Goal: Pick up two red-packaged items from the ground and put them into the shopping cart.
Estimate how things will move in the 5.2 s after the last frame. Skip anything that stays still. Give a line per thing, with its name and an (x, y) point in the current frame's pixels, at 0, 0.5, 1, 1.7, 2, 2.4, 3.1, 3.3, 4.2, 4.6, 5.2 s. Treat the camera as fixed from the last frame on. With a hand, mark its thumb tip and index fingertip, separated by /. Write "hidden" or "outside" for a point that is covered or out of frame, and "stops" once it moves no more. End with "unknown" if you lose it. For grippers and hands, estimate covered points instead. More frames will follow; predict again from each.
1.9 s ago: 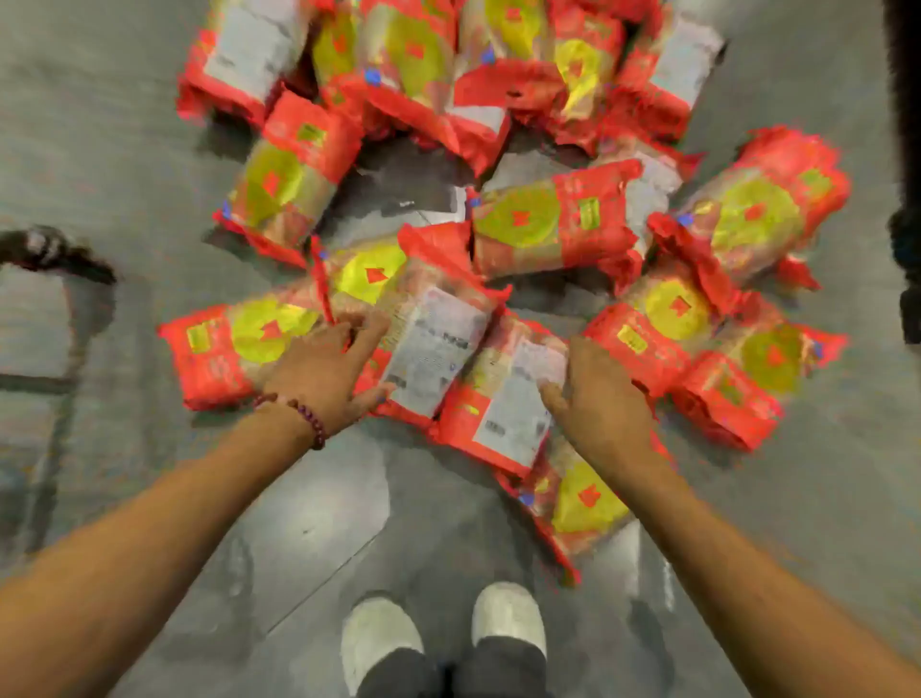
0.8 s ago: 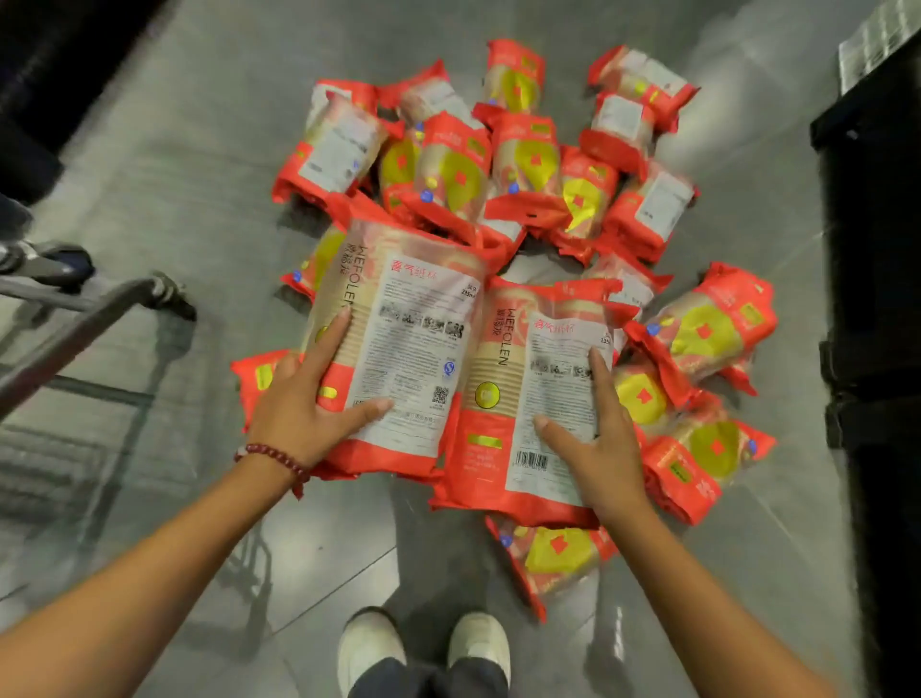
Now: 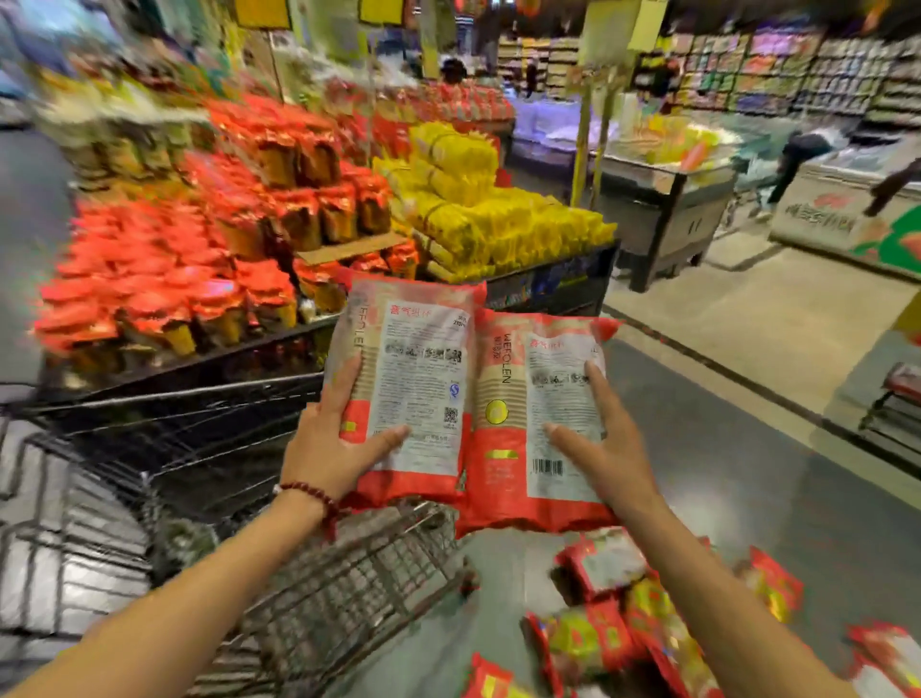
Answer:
red pack of paper cups: (406, 389) (232, 449) (273, 542) (297, 590) stops
red pack of paper cups: (535, 420) (349, 418) (346, 502) (368, 541) (363, 548) (372, 559) stops
left hand: (408, 431)/(353, 346) (243, 472)/(186, 439) (287, 548)/(232, 542) (304, 611)/(254, 587) (284, 596)/(259, 629) (303, 444)/(284, 417) (702, 587)/(715, 514) outside outside outside outside
right hand: (547, 427)/(583, 357) (355, 421)/(367, 377) (349, 504)/(352, 468) (376, 550)/(377, 509) (368, 558)/(374, 515) (359, 426)/(367, 397) (845, 661)/(888, 621) outside outside outside outside

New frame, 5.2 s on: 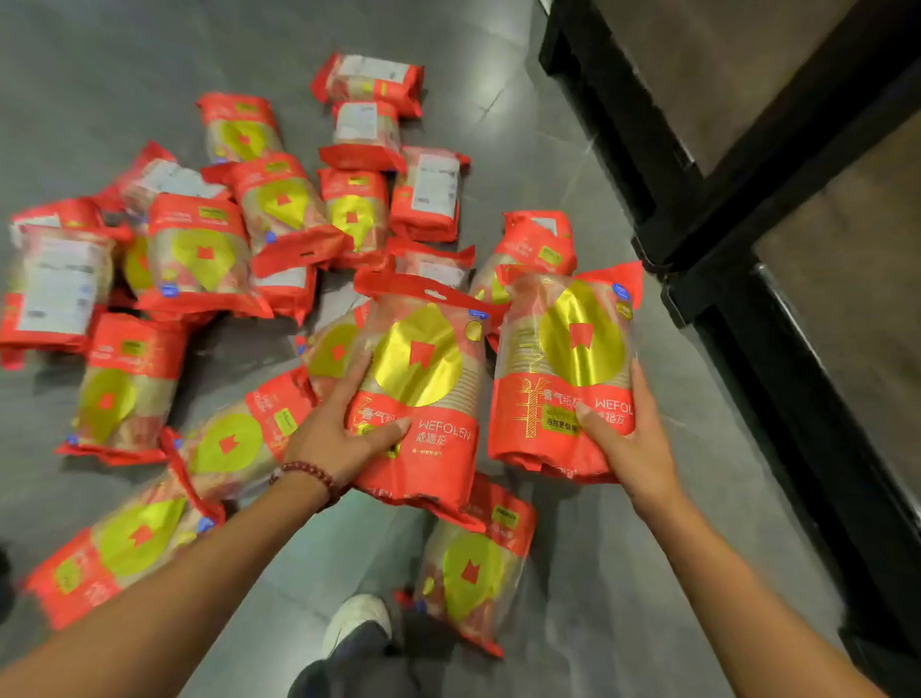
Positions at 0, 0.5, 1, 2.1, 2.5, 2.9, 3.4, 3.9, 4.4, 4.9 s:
red pack of paper cups: (245, 436) (245, 436) (245, 436) (245, 436) (245, 436) (245, 436) (245, 436) (245, 436) (245, 436) (299, 482)
red pack of paper cups: (472, 564) (472, 564) (472, 564) (472, 564) (472, 564) (472, 564) (472, 564) (472, 564) (472, 564) (441, 533)

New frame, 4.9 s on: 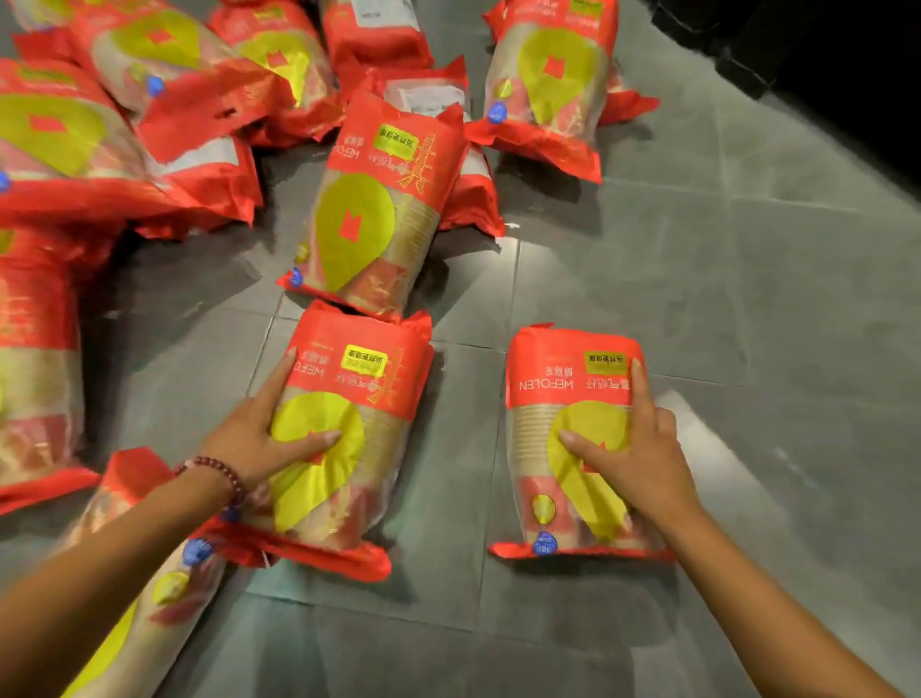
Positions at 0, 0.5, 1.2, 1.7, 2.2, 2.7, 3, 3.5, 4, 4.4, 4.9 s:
red pack of paper cups: (338, 432) (362, 443) hidden hidden hidden hidden hidden hidden hidden hidden hidden
red pack of paper cups: (578, 439) (539, 418) hidden hidden hidden hidden hidden hidden hidden hidden hidden
left hand: (335, 438)/(298, 345) (353, 443)/(306, 339) unknown
right hand: (559, 434)/(633, 358) (543, 406)/(611, 318) unknown

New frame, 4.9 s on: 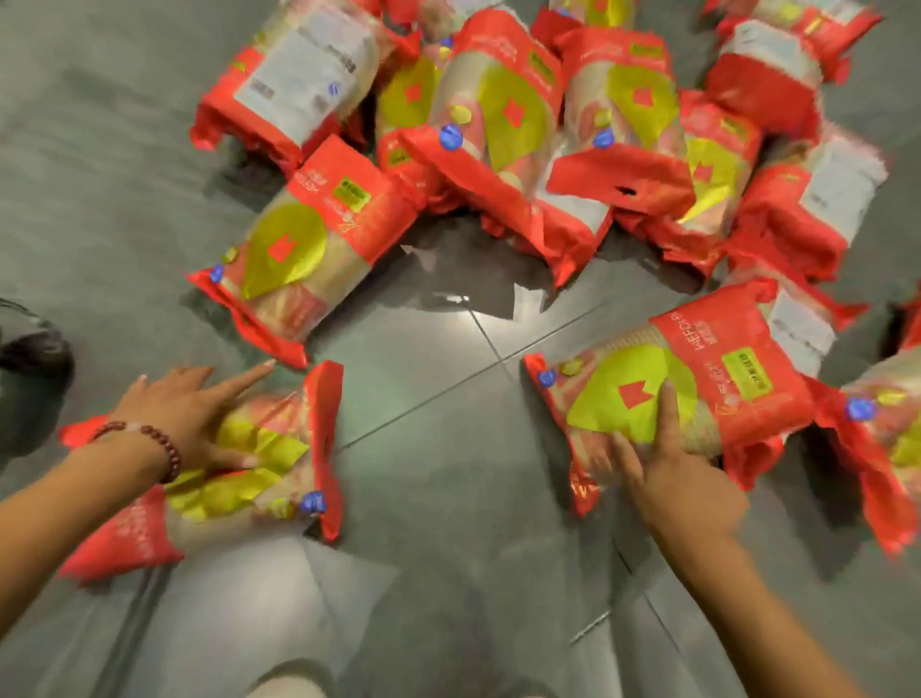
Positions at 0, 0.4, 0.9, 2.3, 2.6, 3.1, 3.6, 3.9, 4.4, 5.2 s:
red pack of paper cups: (216, 475) (335, 467) (397, 449) hidden hidden hidden hidden hidden hidden hidden
red pack of paper cups: (662, 389) (652, 380) (644, 371) hidden hidden hidden hidden hidden hidden hidden
left hand: (268, 460)/(266, 352) (347, 412)/(293, 389) (416, 436)/(343, 358) unknown
right hand: (612, 435)/(675, 379) (601, 439)/(642, 382) (605, 418)/(637, 378) unknown

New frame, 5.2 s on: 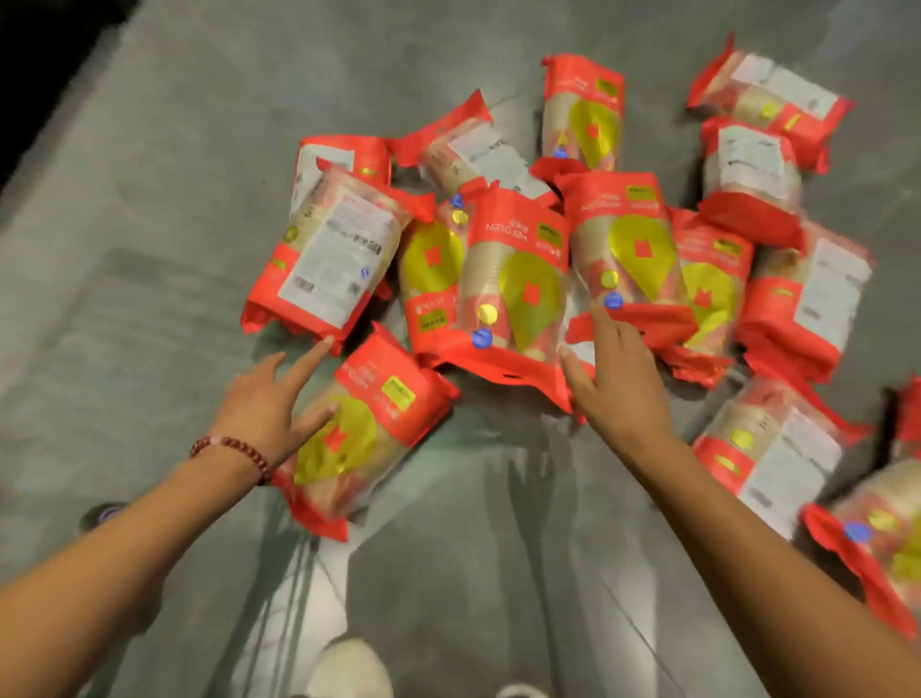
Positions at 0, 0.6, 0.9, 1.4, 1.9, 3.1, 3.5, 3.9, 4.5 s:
red pack of paper cups: (360, 429) (358, 430) (360, 440) (341, 465) hidden hidden hidden hidden hidden
red pack of paper cups: (514, 288) (508, 284) (502, 285) (477, 290) hidden hidden hidden hidden hidden
left hand: (340, 410)/(331, 345) (367, 422)/(356, 354) (359, 436)/(350, 358) (338, 460)/(314, 381) unknown
right hand: (561, 346)/(590, 316) (513, 289)/(550, 281) (501, 291)/(540, 278) (480, 302)/(536, 261) unknown

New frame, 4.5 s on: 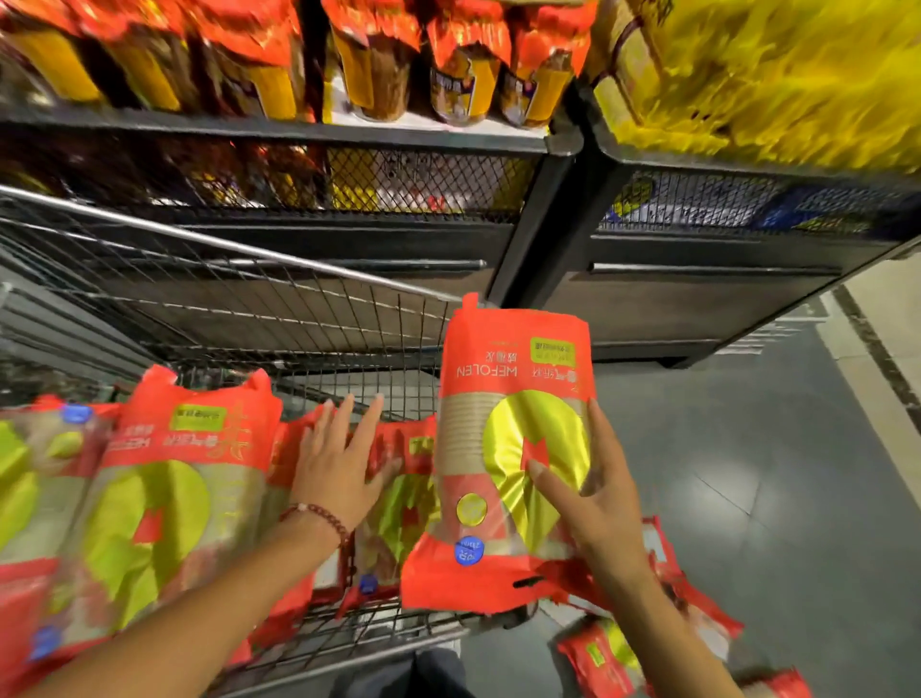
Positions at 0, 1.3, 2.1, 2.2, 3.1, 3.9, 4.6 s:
red pack of paper cups: (511, 446) (408, 502) (408, 502) (408, 502) (408, 502) (408, 502) hidden
red pack of paper cups: (606, 582) (606, 582) (606, 582) (606, 582) (645, 605) (916, 491) (405, 492)
red pack of paper cups: (615, 650) (615, 650) (615, 650) (615, 650) (672, 675) outside (618, 453)
left hand: (389, 453)/(374, 389) (586, 315)/(600, 235) (734, 638)/(752, 616) (691, 619)/(710, 599) (641, 616)/(654, 571) outside/(919, 379) (416, 516)/(365, 437)
right hand: (529, 462)/(581, 399) (754, 435)/(808, 376) outside outside (662, 681)/(707, 695) outside (603, 482)/(703, 415)

